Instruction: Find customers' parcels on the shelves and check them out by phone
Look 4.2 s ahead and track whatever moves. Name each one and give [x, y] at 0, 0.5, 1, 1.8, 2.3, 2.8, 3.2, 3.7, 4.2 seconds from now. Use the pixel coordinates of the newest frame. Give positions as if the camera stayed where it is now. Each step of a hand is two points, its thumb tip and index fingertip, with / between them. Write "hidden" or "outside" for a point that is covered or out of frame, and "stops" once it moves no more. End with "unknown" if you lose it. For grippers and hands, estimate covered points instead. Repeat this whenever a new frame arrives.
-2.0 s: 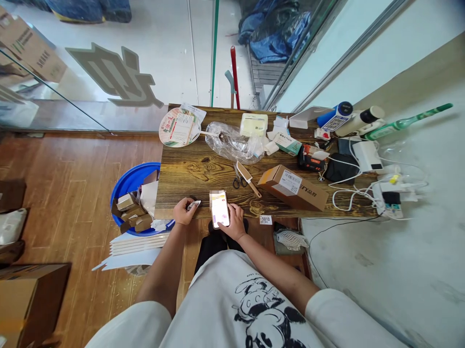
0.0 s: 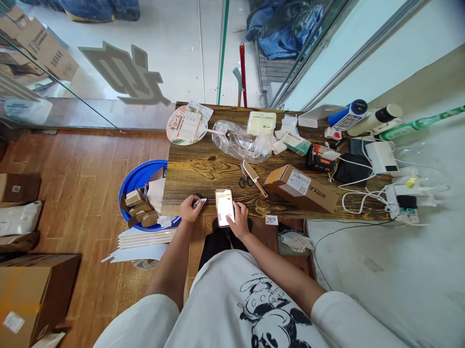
right hand: [228, 215]/[231, 201] [226, 215]/[231, 202] [232, 197]/[232, 200] [233, 203]/[232, 200] [229, 204]/[232, 199] [234, 203]/[232, 200] [234, 203]/[232, 199] [218, 205]/[218, 194] [219, 204]/[218, 193]

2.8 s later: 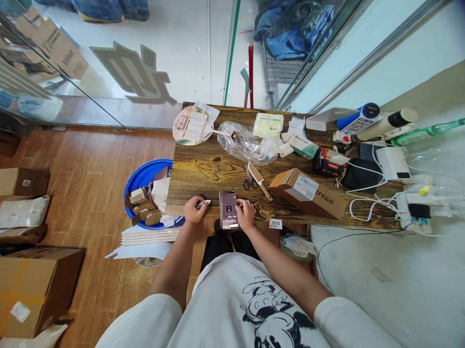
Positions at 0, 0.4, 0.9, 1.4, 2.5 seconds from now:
right hand: [238, 205]/[236, 202] [238, 205]/[236, 201] [222, 207]/[222, 196] [223, 206]/[223, 194] [284, 219]/[280, 224]

